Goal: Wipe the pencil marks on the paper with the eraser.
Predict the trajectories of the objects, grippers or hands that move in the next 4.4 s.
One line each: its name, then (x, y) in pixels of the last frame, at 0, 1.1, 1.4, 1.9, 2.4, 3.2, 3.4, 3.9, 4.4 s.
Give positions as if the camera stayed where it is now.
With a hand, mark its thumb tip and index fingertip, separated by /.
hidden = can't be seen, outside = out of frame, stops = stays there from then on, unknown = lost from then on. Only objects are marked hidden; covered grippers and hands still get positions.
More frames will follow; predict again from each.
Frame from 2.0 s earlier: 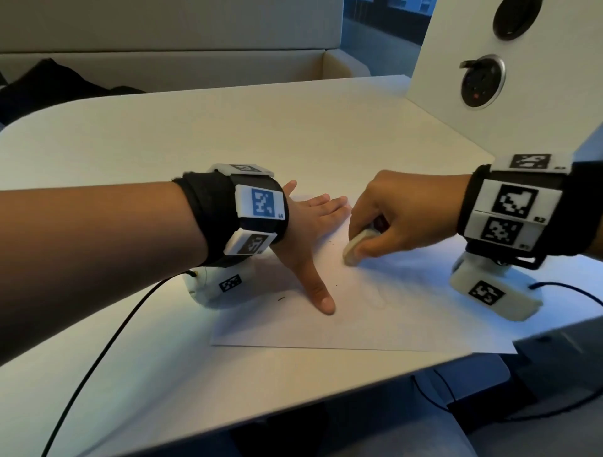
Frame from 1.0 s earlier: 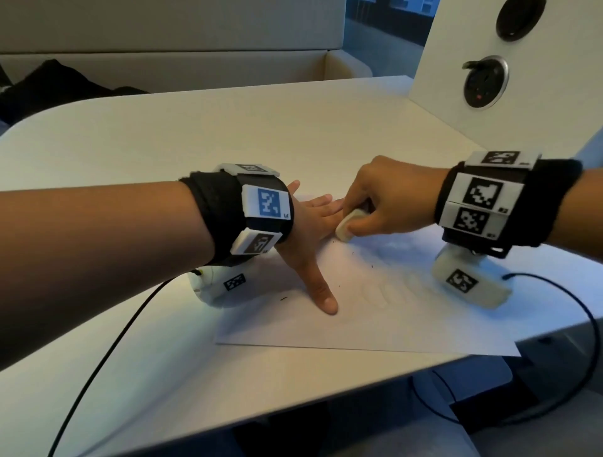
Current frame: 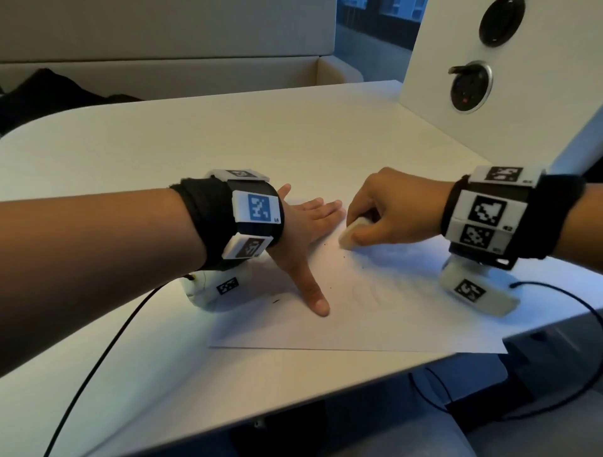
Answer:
white eraser: (353, 233) (348, 209) (337, 238) (335, 219) (326, 250) (344, 222) (334, 250) (346, 227) (343, 251)
white sheet of paper with pencil marks: (356, 281) (381, 272) stops
left hand: (325, 308)/(342, 203) (316, 291)/(355, 191) (308, 301)/(346, 205) (307, 296)/(342, 199) (307, 301)/(339, 205) (307, 298)/(336, 199) stops
right hand: (335, 242)/(351, 241) (336, 212)/(342, 210) (326, 238)/(349, 242) (318, 223)/(337, 225) (313, 254)/(342, 257) (327, 226)/(349, 229) (321, 254)/(345, 256) (331, 230)/(359, 233) (327, 254)/(353, 255)

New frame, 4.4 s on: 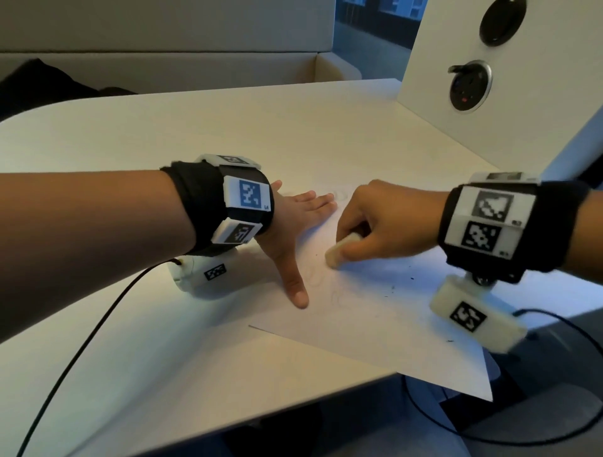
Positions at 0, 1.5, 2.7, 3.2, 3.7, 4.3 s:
white eraser: (341, 251) (357, 236) (329, 223) (303, 259) (312, 238) (322, 239)
right hand: (325, 254)/(351, 254) (343, 238)/(372, 243) (317, 223)/(329, 227) (288, 266)/(310, 266) (293, 250)/(316, 249) (303, 251)/(328, 247)

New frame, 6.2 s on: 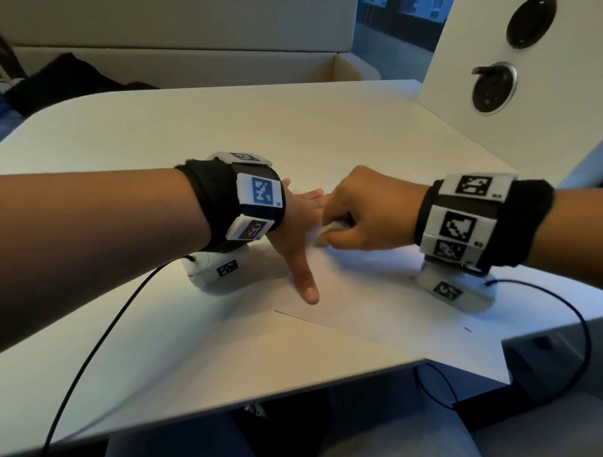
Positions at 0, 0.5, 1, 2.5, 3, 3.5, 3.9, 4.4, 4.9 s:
white eraser: (329, 233) (343, 239) (346, 270) (363, 249) (359, 273) (374, 244) (375, 252) (373, 277) (383, 261)
right hand: (315, 239)/(337, 242) (325, 245)/(350, 242) (331, 273)/(355, 273) (345, 255)/(376, 257) (346, 274)/(378, 279) (356, 246)/(387, 248) (358, 253)/(387, 259) (358, 278)/(386, 278) (367, 266)/(404, 267)

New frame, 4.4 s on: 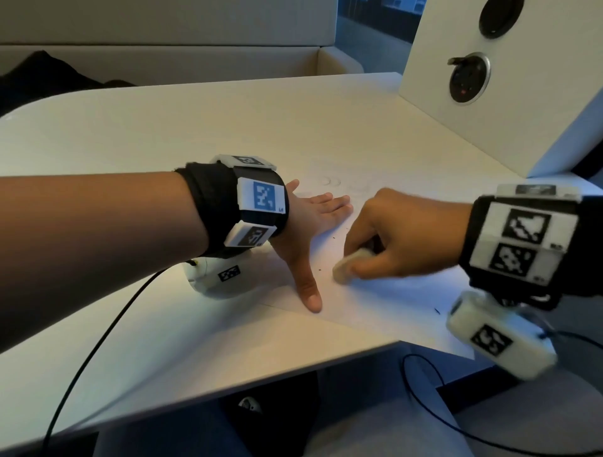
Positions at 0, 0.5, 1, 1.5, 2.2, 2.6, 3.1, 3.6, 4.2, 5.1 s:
white eraser: (350, 265) (359, 250) (366, 244) (365, 271) (356, 259) (367, 237) (411, 174) (407, 220) (391, 222) (384, 242)
white sheet of paper with pencil marks: (364, 253) (363, 254) (363, 252) (362, 252) (362, 253) (361, 255) (345, 265) (341, 273) (344, 276) (344, 278)
left hand: (318, 305)/(350, 202) (316, 306)/(350, 201) (317, 305)/(348, 199) (317, 303)/(347, 199) (316, 306)/(349, 201) (316, 304)/(351, 202) (281, 301)/(337, 210) (358, 280)/(374, 195) (364, 296)/(396, 206) (363, 297)/(386, 205)
right hand: (334, 266)/(363, 266) (343, 255)/(379, 255) (350, 249)/(376, 245) (350, 273)/(385, 275) (342, 259)/(375, 257) (351, 243)/(381, 241) (404, 176)/(407, 184) (394, 215)/(411, 228) (375, 224)/(396, 231) (369, 245)/(399, 251)

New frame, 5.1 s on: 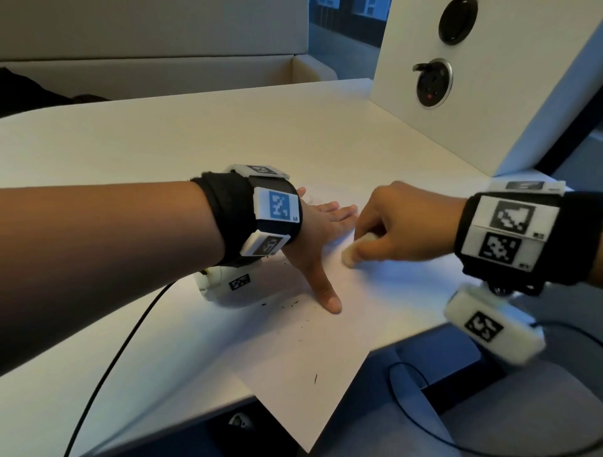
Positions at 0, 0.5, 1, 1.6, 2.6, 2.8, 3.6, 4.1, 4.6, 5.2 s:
white eraser: (356, 251) (355, 267) (373, 236) (377, 242) (384, 240) (362, 257) (358, 246) (382, 237) (342, 257) (340, 256)
white sheet of paper with pencil marks: (320, 288) (319, 287) (320, 287) (319, 287) (318, 288) (317, 287) (316, 289) (303, 278) (287, 291) (287, 292)
left hand: (338, 307)/(359, 212) (337, 308)/(357, 212) (336, 306)/(358, 208) (336, 306)/(357, 209) (335, 307)/(358, 209) (335, 309)/(358, 211) (334, 308)/(360, 213) (333, 284)/(353, 194) (330, 299)/(355, 216) (330, 298)/(355, 215)
right hand: (341, 254)/(371, 258) (341, 269)/(372, 276) (356, 241)/(380, 248) (361, 250)/(383, 254) (371, 239)/(403, 245) (353, 255)/(385, 258) (343, 250)/(369, 255) (367, 234)/(385, 244) (328, 256)/(361, 264) (326, 259)/(354, 263)

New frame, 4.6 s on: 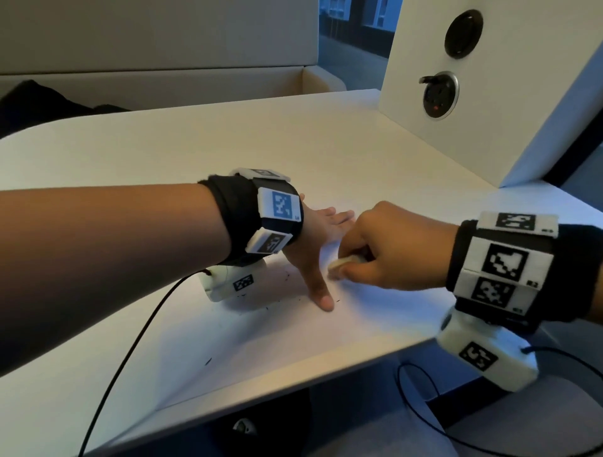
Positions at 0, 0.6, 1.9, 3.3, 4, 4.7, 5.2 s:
white eraser: (344, 266) (342, 265) (356, 279) (359, 249) (356, 267) (365, 281) (355, 237)
white sheet of paper with pencil marks: (290, 298) (290, 299) (288, 300) (287, 293) (285, 294) (283, 296) (278, 288)
left hand: (332, 307)/(358, 225) (332, 306)/(358, 224) (327, 308)/(352, 216) (341, 316)/(365, 226) (338, 317)/(360, 223) (337, 317)/(355, 220) (329, 309)/(349, 214)
right hand: (330, 265)/(362, 273) (328, 268)/(356, 272) (340, 283)/(362, 284) (344, 253)/(361, 258) (341, 275)/(352, 273) (351, 290)/(362, 286) (340, 242)/(353, 243)

